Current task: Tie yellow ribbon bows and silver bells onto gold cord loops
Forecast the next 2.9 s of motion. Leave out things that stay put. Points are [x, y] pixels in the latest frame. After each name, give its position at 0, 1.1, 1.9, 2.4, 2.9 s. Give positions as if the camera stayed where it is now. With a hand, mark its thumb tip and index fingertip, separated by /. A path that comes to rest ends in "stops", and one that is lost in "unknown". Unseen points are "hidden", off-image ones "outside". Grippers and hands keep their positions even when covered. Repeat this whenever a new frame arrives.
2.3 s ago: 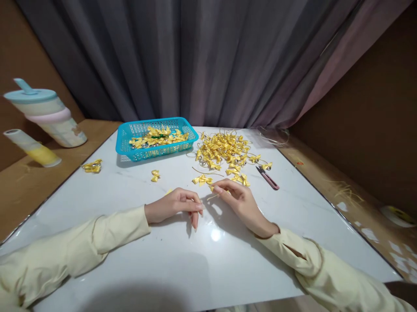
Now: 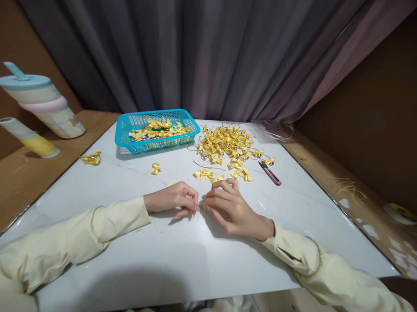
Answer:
left hand: [200, 210]/[193, 215] [200, 211]/[192, 216] [39, 174]/[48, 175] outside/[3, 194] outside
right hand: [210, 206]/[202, 206] [215, 189]/[211, 192] [216, 188]/[215, 188] [214, 189]/[214, 189] [214, 191]/[213, 190]

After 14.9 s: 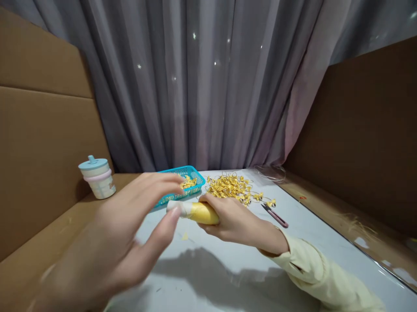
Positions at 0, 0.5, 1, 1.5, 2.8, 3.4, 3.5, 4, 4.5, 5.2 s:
yellow thread spool: [195, 211] [204, 202] [204, 202] [204, 207] [209, 216] [208, 215] [208, 215] [208, 216] [206, 217] [204, 205]
left hand: [179, 212]/[182, 190] [206, 209]/[198, 203] [206, 209]/[197, 202] [207, 216]/[202, 206] [209, 226]/[211, 215] [208, 225]/[211, 214] [208, 225]/[211, 215] [209, 228]/[212, 215] [208, 216]/[207, 215] [205, 192]/[194, 206]
right hand: [205, 223]/[199, 207] [205, 218]/[207, 202] [221, 197]/[208, 199] [227, 198]/[214, 202] [235, 213]/[227, 217] [237, 210]/[226, 215] [237, 213]/[226, 217] [235, 209]/[227, 215] [235, 201]/[223, 205] [231, 193]/[232, 199]

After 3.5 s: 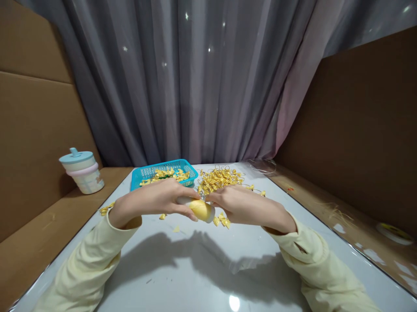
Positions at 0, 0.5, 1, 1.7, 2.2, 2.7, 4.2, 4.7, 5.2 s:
yellow thread spool: [199, 209] [199, 210] [197, 211] [195, 199] [198, 208] [195, 189] [199, 185] [195, 169] [202, 171]
left hand: [198, 220]/[202, 208] [199, 222]/[203, 209] [198, 211]/[198, 209] [196, 186]/[184, 200] [201, 202]/[197, 199] [197, 180]/[189, 191] [199, 176]/[190, 188] [193, 161]/[185, 177] [200, 166]/[191, 178]
right hand: [228, 206]/[217, 210] [226, 202]/[218, 208] [226, 195]/[214, 198] [221, 187]/[222, 193] [218, 175]/[216, 175] [203, 192]/[198, 179] [204, 171]/[199, 181] [207, 178]/[192, 184] [194, 187]/[195, 199]

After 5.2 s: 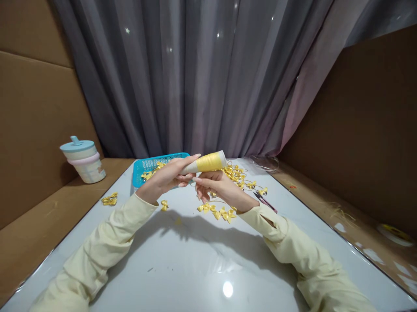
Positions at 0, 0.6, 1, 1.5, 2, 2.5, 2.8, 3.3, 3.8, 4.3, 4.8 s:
yellow thread spool: [205, 163] [195, 151] [203, 172] [205, 173] [198, 164] [203, 162] [208, 166] [217, 178] [214, 180] [206, 206] [203, 209]
left hand: [203, 158]/[193, 170] [185, 154]/[196, 158] [200, 161]/[198, 172] [205, 164]/[200, 178] [197, 156]/[190, 170] [206, 163]/[194, 172] [209, 174]/[205, 170] [212, 189]/[215, 177] [208, 180]/[208, 181] [197, 194]/[201, 197] [200, 210]/[199, 214]
right hand: [196, 179]/[197, 191] [205, 177]/[214, 185] [221, 160]/[228, 168] [234, 148]/[239, 159] [228, 173]/[241, 185] [193, 224]/[207, 230] [204, 210]/[221, 211] [216, 185]/[211, 177] [222, 183]/[209, 177] [204, 202]/[206, 209] [206, 194]/[206, 209]

